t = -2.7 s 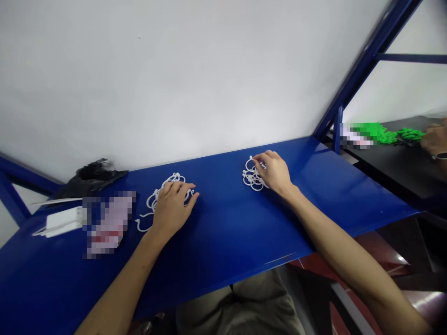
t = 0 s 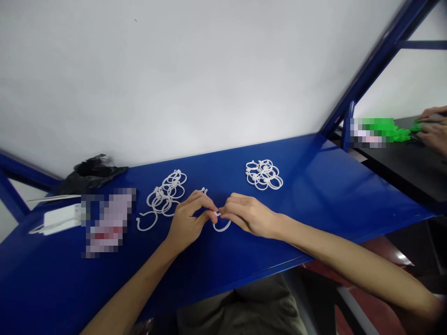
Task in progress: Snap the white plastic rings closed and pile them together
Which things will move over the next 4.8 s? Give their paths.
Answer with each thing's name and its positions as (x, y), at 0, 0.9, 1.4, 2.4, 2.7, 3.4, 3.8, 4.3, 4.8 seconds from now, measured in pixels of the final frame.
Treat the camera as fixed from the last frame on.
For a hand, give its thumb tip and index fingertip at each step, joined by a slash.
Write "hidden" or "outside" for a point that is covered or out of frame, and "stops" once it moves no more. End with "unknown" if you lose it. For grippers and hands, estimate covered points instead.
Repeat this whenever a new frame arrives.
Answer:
white plastic ring: (221, 221) (270, 166) hidden hidden hidden hidden hidden hidden hidden
white plastic ring: (200, 195) (201, 198) (208, 199) (227, 207) (224, 210) (251, 165) stops
white plastic ring: hidden hidden hidden hidden hidden hidden (195, 193) (211, 195) (224, 211)
left hand: (217, 205)/(215, 214) (207, 200)/(201, 191) (217, 203)/(208, 191) (217, 202)/(215, 199) (211, 202)/(215, 201) (189, 195)/(184, 192) (199, 198)/(201, 196) (214, 204)/(213, 210) (217, 203)/(215, 199)
right hand: (223, 217)/(220, 219) (264, 159)/(263, 159) (221, 204)/(221, 199) (226, 201)/(227, 202) (226, 207)/(226, 211) (258, 160)/(255, 156) (257, 159)/(258, 160) (221, 201)/(222, 198) (223, 204)/(220, 204)

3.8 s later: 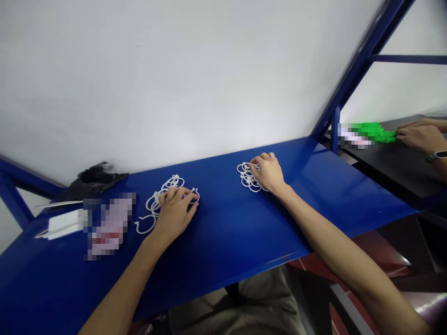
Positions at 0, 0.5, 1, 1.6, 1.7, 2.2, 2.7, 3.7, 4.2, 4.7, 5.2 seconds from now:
white plastic ring: (192, 196) (207, 198) (218, 212) (219, 222) (216, 221) (243, 171) (241, 173) stops
white plastic ring: hidden hidden hidden hidden hidden hidden hidden (213, 204) (212, 208) (209, 199) (223, 203)
left hand: (196, 202)/(198, 199) (209, 206)/(208, 212) (211, 204)/(210, 201) (212, 205)/(210, 213) (211, 205)/(210, 208) (187, 193)/(182, 185) (188, 193)/(184, 183) (214, 205)/(209, 208) (213, 204)/(214, 206) (214, 204)/(206, 201) (207, 203)/(204, 206)
right hand: (250, 163)/(251, 164) (216, 203)/(217, 200) (217, 205)/(214, 206) (216, 217)/(217, 220) (216, 216)/(212, 216) (245, 167)/(242, 164) (246, 166)/(245, 166) (218, 202)/(214, 197) (216, 210)/(215, 207) (216, 201)/(219, 201) (223, 194)/(221, 197)

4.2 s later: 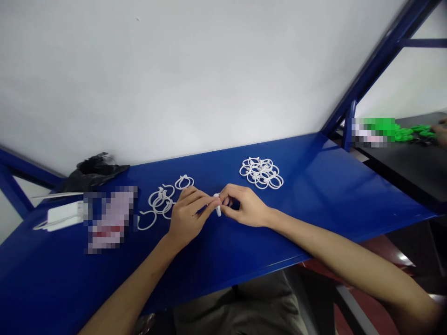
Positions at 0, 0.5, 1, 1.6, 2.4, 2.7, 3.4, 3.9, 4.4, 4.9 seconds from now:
white plastic ring: (219, 206) (215, 196) (229, 200) (233, 197) (225, 216) (235, 191) (279, 170) stops
white plastic ring: (217, 201) (211, 199) (220, 196) (212, 193) (210, 194) (211, 194) (204, 195) (209, 194) (225, 207) (221, 204)
left hand: (218, 201)/(219, 203) (220, 201)/(211, 198) (211, 200)/(207, 202) (215, 202)/(212, 200) (215, 201)/(217, 206) (216, 199)/(214, 191) (208, 199)/(201, 200) (212, 198)/(205, 185) (218, 201)/(221, 194) (214, 197)/(209, 198)
right hand: (221, 208)/(220, 205) (221, 198)/(224, 198) (228, 191)/(226, 194) (231, 190)/(226, 190) (222, 209)/(221, 213) (235, 184)/(230, 185) (280, 165)/(283, 166) (258, 161)/(259, 162) (224, 201)/(223, 207) (223, 200)/(219, 196)

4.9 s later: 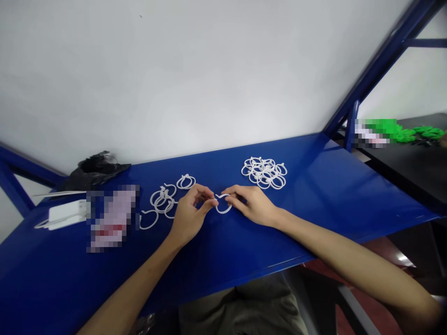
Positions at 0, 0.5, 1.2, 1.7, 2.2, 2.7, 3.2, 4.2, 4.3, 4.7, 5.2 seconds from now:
white plastic ring: (223, 204) (223, 215) (291, 157) (282, 167) hidden hidden hidden hidden hidden hidden hidden
white plastic ring: (188, 181) (188, 181) (191, 184) (194, 186) (204, 185) (222, 196) (222, 196) (228, 215) (228, 205) (272, 159) (274, 164)
white plastic ring: (184, 182) (184, 182) (188, 185) (191, 186) (198, 187) (197, 186) (197, 186) (197, 186) (197, 186) (197, 186) (204, 190)
left hand: (217, 196)/(212, 197) (221, 203)/(217, 208) (205, 190)/(201, 183) (198, 191)/(196, 192) (209, 193)/(208, 195) (225, 210)/(227, 210) (218, 202)/(222, 184) (220, 202)/(224, 204) (222, 198)/(221, 195) (205, 192)/(200, 186) (208, 195)/(204, 188)
right hand: (226, 200)/(222, 196) (225, 209)/(222, 211) (293, 156)/(291, 154) (285, 161)/(281, 159) (273, 151)/(270, 150) (231, 188)/(228, 198) (227, 195)/(228, 202) (229, 209)/(228, 214) (232, 198)/(225, 200) (275, 154)/(271, 152) (272, 156)/(271, 160)

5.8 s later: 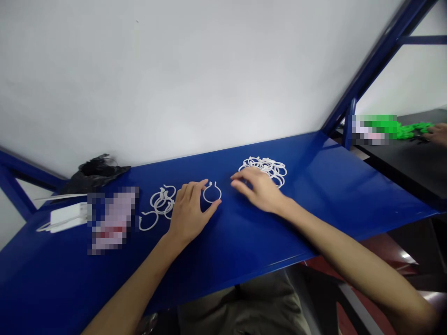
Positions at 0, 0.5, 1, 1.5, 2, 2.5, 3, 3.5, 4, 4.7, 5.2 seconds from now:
white plastic ring: (212, 193) (223, 204) (224, 213) (260, 155) (259, 161) (258, 159) hidden hidden hidden hidden hidden
white plastic ring: hidden hidden hidden hidden hidden (188, 191) (210, 194) (222, 199) (225, 211) (225, 215) (250, 169)
white plastic ring: hidden hidden hidden hidden hidden hidden (203, 191) (205, 200) (211, 195) stops
bunch of white plastic rings: (162, 202) (162, 202) (162, 202) (165, 204) (168, 205) (181, 201) (196, 195) (201, 202) (195, 202) stops
left hand: (216, 198)/(208, 181) (216, 197)/(213, 192) (219, 200)/(217, 200) (188, 190)/(173, 179) (182, 192)/(180, 187) (192, 194)/(196, 189) (211, 199)/(213, 192) (217, 200)/(215, 192) (221, 203)/(220, 200) (219, 202)/(218, 208) (215, 208)/(215, 193)
right hand: (234, 183)/(232, 181) (226, 199)/(226, 199) (225, 207)/(224, 211) (264, 150)/(261, 148) (262, 155)/(259, 155) (256, 150)/(259, 154) (232, 177)/(233, 178) (226, 196)/(228, 199) (226, 204)/(224, 205) (227, 209)/(223, 214) (248, 166)/(244, 164)

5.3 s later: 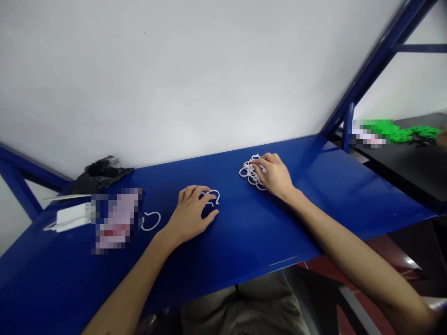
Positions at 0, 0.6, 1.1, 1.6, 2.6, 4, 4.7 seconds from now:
white plastic ring: (256, 171) (247, 181) hidden hidden hidden hidden hidden
white plastic ring: (212, 196) (213, 199) (221, 199) (231, 200) (227, 196) (227, 203) (229, 213)
left hand: (215, 209)/(216, 199) (218, 203)/(216, 203) (221, 207)/(220, 195) (211, 198)/(213, 191) (216, 201)/(217, 197) (219, 204)/(221, 201) (218, 205)/(219, 207)
right hand: (254, 165)/(251, 164) (246, 174)/(243, 171) (229, 199)/(228, 196) (231, 194)/(230, 193) (230, 205)/(224, 195) (232, 197)/(222, 195) (229, 207)/(225, 210)

